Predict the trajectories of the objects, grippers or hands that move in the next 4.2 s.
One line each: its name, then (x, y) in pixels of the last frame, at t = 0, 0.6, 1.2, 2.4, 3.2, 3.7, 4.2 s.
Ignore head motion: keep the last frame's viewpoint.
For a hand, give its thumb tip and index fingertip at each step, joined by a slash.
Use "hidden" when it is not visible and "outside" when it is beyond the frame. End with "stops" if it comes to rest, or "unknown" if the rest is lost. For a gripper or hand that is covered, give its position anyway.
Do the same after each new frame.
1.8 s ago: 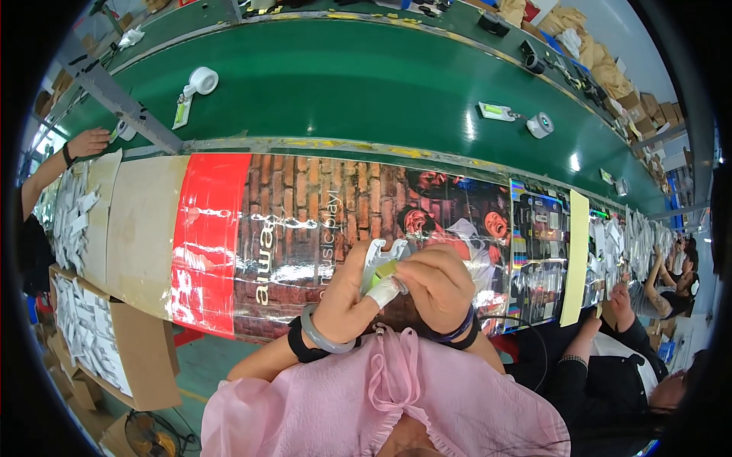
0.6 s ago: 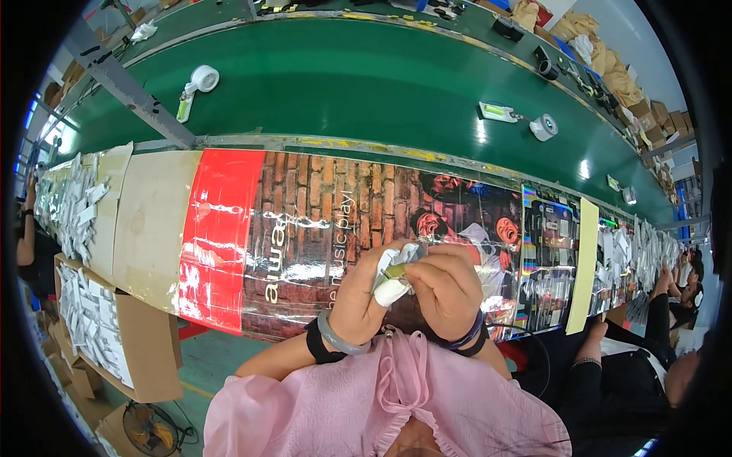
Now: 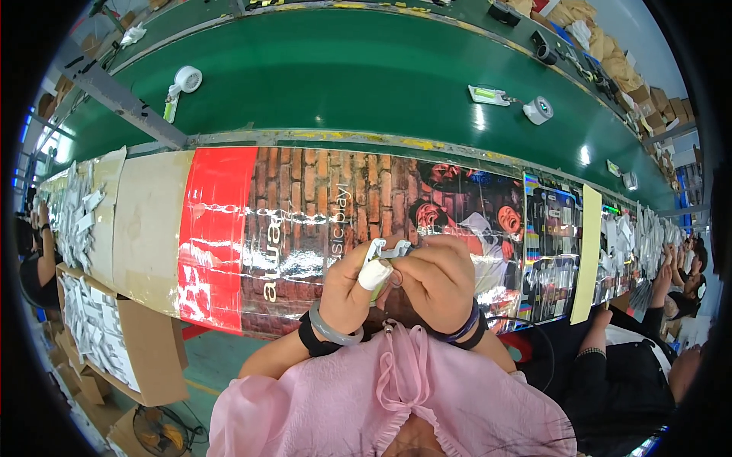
white mini fan with open handle and green battery: (384, 258) (359, 253) (354, 190) (275, 81) (268, 66) stops
white mini fan with open handle and green battery: (502, 99) (502, 99) (502, 99) (499, 97) (530, 215) (437, 281) (414, 263)
left hand: (385, 265)/(395, 244) (337, 239)/(342, 236) (335, 169)/(340, 172) (243, 72)/(251, 78) (299, 108)/(310, 90) (413, 290)/(419, 262) (398, 271)/(408, 233)
right hand: (405, 270)/(403, 260) (427, 248)/(428, 233) (503, 124)/(506, 112) (497, 99)/(494, 96) (493, 195)/(495, 180) (449, 256)/(448, 244) (437, 252)/(441, 239)

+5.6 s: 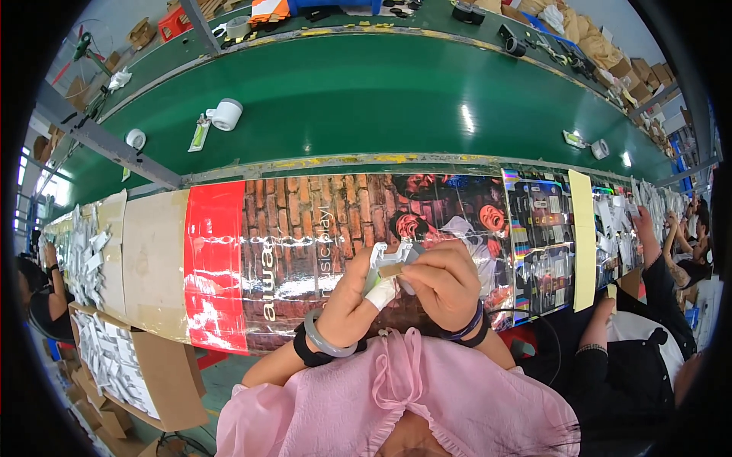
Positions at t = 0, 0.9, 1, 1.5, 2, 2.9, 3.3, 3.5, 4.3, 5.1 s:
white mini fan with open handle and green battery: (390, 262) (393, 263) (394, 263) (389, 261) (387, 267) (386, 253) (385, 255) (379, 258) (386, 273) (383, 276)
left hand: (387, 286)/(390, 253) (387, 288)/(390, 254) (387, 289)/(390, 254) (385, 286)/(391, 254) (384, 285)/(388, 254) (392, 270)/(389, 235) (391, 272)/(401, 249) (383, 277)/(392, 243) (396, 296)/(390, 248) (387, 296)/(388, 258)
right hand: (408, 277)/(408, 267) (409, 280)/(408, 271) (409, 279)/(408, 272) (403, 278)/(405, 266) (402, 280)/(404, 270) (404, 266)/(397, 261) (403, 275)/(395, 267) (397, 282)/(389, 265) (403, 296)/(396, 277) (400, 298)/(391, 281)

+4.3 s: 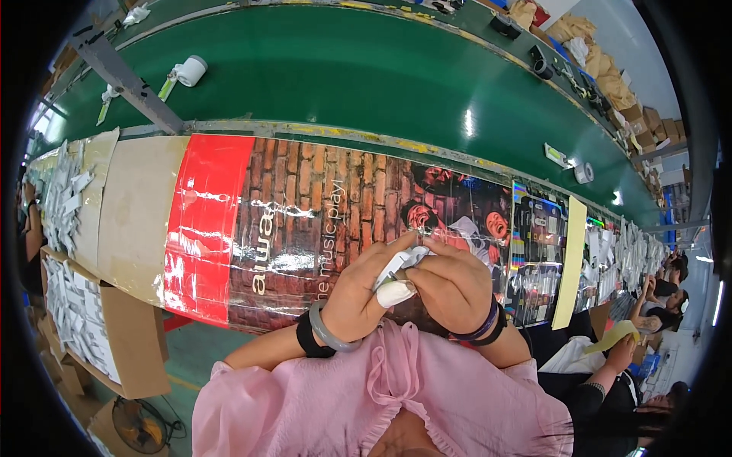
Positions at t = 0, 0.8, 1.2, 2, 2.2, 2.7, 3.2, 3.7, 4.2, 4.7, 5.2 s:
white mini fan with open handle and green battery: (403, 262) (399, 264) (399, 256) (393, 263) (398, 263) (401, 265) (402, 262) (418, 200) (374, 95) (345, 89) (325, 78)
white mini fan with open handle and green battery: (568, 163) (568, 163) (568, 163) (568, 163) (568, 163) (568, 163) (568, 163) (568, 163) (568, 163) (534, 145) (531, 144)
left hand: (409, 287)/(409, 236) (401, 285)/(407, 246) (397, 283)/(402, 247) (377, 263)/(383, 240) (375, 264)/(374, 242) (368, 267)/(366, 246) (357, 253)/(357, 251) (373, 193)/(370, 194) (354, 83)/(349, 89) (328, 79)/(314, 81) (353, 112)/(352, 82)
right hand: (415, 288)/(415, 268) (413, 289)/(412, 271) (403, 284)/(406, 263) (390, 297)/(395, 235) (395, 291)/(404, 234) (403, 280)/(416, 227) (413, 269)/(435, 221) (421, 214)/(440, 162) (428, 112)/(442, 81) (534, 158)/(535, 148) (537, 140)/(538, 135)

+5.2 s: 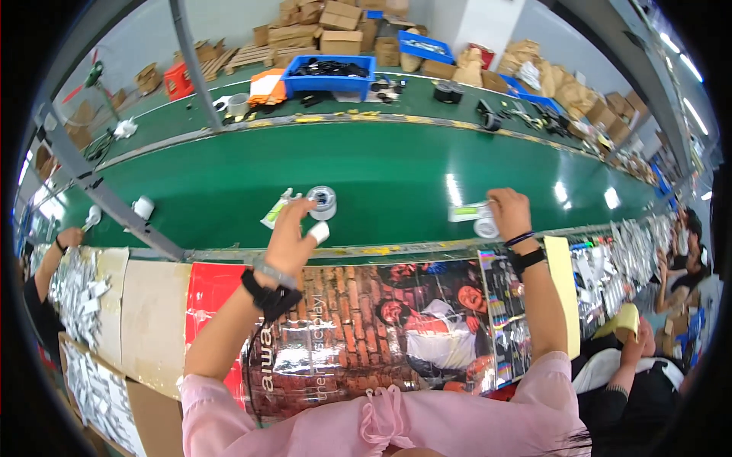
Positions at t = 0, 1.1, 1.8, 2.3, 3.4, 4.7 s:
white mini fan with open handle and green battery: (479, 216) (356, 381) (365, 353) (369, 354) (374, 355) (377, 357)
left hand: (319, 233)/(313, 206) (373, 337)/(388, 331) (372, 357)/(371, 328) (375, 365)/(369, 332) (374, 371)/(375, 338) (382, 373)/(380, 344)
right hand: (493, 203)/(492, 198) (397, 336)/(396, 328) (391, 349)/(391, 337) (391, 358)/(394, 353) (390, 365)/(389, 359) (394, 371)/(387, 363)

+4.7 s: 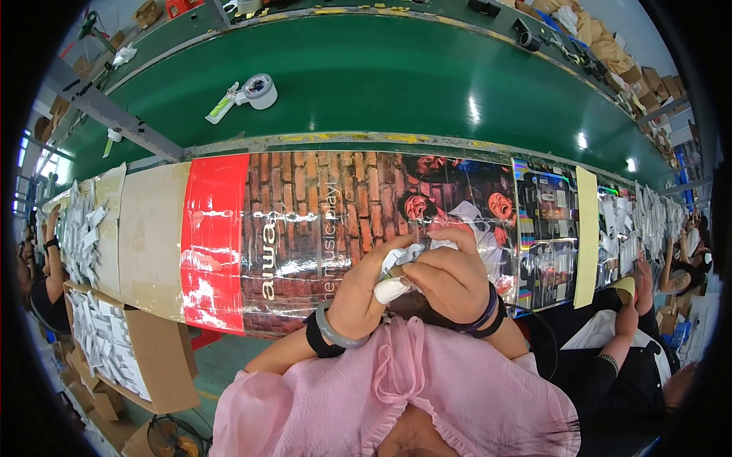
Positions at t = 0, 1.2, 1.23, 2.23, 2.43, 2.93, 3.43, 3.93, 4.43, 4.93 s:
white mini fan with open handle and green battery: (401, 257) (379, 230) (373, 225) (299, 79) (293, 76) (278, 80) stops
left hand: (401, 281)/(402, 244) (366, 213)/(387, 203) (362, 199)/(383, 193) (282, 77)/(283, 76) (290, 82)/(290, 77) (356, 136)/(385, 140) (365, 144)/(399, 151) (380, 159)/(408, 163) (408, 164)/(429, 163) (407, 164)/(425, 164)
right hand: (416, 279)/(410, 267) (414, 243)/(421, 215) (417, 235)/(424, 209) (482, 318)/(381, 286) (595, 411)/(523, 431) (491, 213)/(446, 232) (410, 140)/(402, 154) (378, 191)/(377, 198) (403, 183)/(400, 194) (409, 172)/(407, 186)

